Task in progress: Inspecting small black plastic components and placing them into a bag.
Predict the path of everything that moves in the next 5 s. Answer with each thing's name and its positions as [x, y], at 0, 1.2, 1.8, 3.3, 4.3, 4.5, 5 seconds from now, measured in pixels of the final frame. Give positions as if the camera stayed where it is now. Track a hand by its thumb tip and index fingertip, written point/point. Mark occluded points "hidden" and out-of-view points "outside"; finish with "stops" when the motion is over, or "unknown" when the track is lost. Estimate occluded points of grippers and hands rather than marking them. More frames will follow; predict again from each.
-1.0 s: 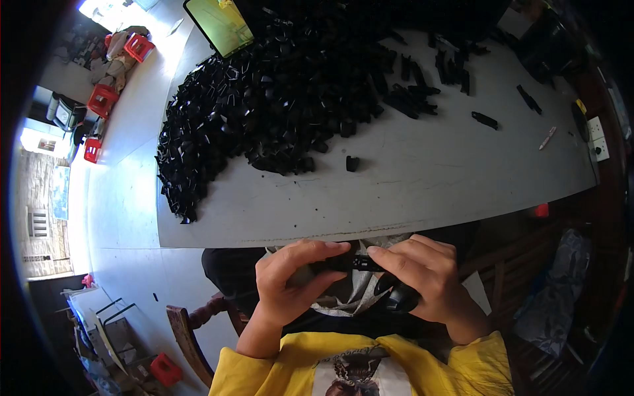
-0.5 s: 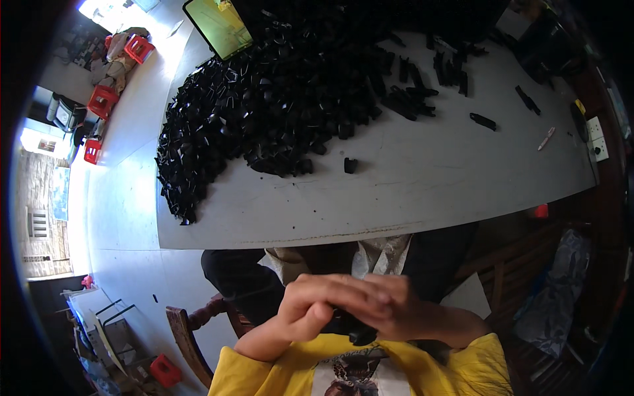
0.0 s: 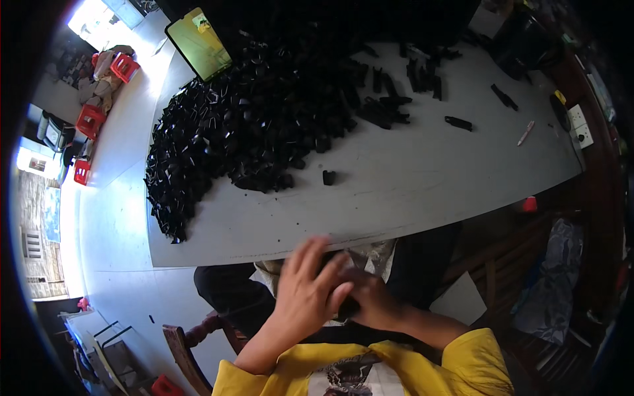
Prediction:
small black plastic cap: [329, 177] hidden [308, 250] hidden hidden hidden hidden
long black plastic clip: hidden [368, 196] [346, 234] hidden hidden hidden hidden
long black plastic clip: hidden [374, 186] [365, 197] [371, 202] [339, 245] [339, 253] hidden
bunch of black plastic clips: [382, 111] [386, 162] stops
small black plastic cap: hidden hidden hidden [290, 182] [317, 244] [321, 253] hidden
left hand: [344, 283]/[344, 259] [318, 227]/[318, 218] [312, 265]/[307, 258] [294, 190]/[287, 182] [314, 254]/[311, 249] [316, 263]/[314, 258] [324, 293]/[353, 301]
right hand: [336, 317]/[323, 290] [382, 190]/[387, 174] [364, 220]/[365, 219] [353, 210]/[363, 197] [363, 252]/[347, 233] [364, 260]/[349, 242] [330, 308]/[326, 298]

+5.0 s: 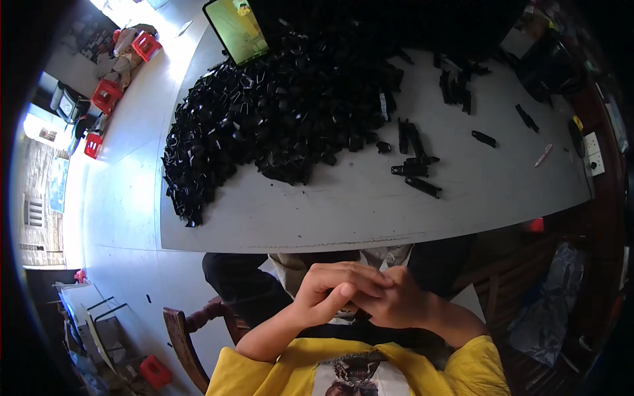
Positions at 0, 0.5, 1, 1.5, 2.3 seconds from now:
long black plastic clip: [423, 187] [423, 187] [419, 202] [374, 242] hidden
left hand: [353, 289]/[375, 299] [331, 198]/[319, 190] [331, 199]/[325, 195] [339, 243]/[338, 235] [348, 291]/[380, 304]
right hand: [348, 305]/[345, 295] [411, 226]/[416, 213] [412, 207]/[425, 197] [386, 252]/[381, 230] [367, 312]/[346, 298]

